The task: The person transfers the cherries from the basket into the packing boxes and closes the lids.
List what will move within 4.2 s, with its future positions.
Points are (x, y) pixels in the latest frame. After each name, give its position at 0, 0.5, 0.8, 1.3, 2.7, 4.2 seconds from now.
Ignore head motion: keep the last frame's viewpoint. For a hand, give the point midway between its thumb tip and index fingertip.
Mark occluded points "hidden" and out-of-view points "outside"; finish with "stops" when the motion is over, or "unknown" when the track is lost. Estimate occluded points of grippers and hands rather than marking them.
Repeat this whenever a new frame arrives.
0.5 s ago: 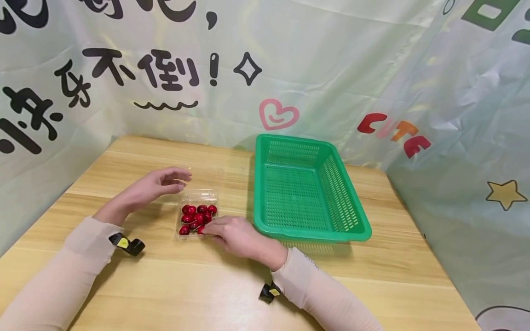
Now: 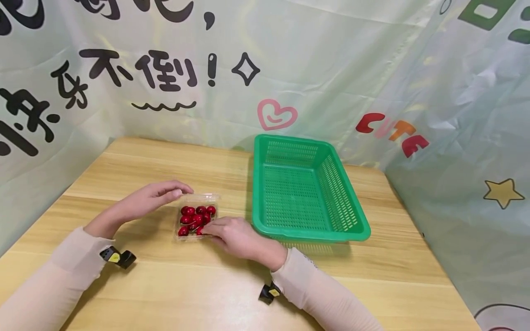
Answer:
left hand: (189, 195) (199, 220) (198, 227) (201, 228) stops
right hand: (209, 236) (209, 239) (208, 235) (210, 235) (214, 239) (214, 224)

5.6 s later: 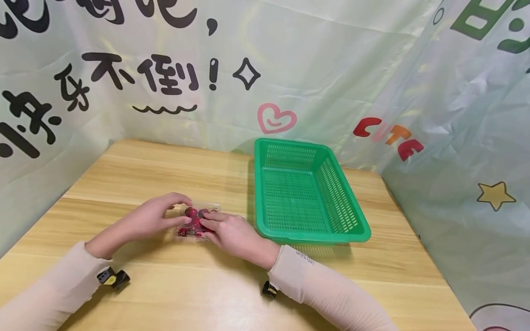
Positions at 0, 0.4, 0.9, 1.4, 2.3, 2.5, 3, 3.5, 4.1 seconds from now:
left hand: (195, 214) (176, 215) (174, 229) (175, 232) (174, 235) (173, 235) (174, 238) (169, 235) unknown
right hand: (205, 229) (205, 229) (205, 229) (202, 230) (184, 233) (184, 234) (185, 235) (193, 230) unknown

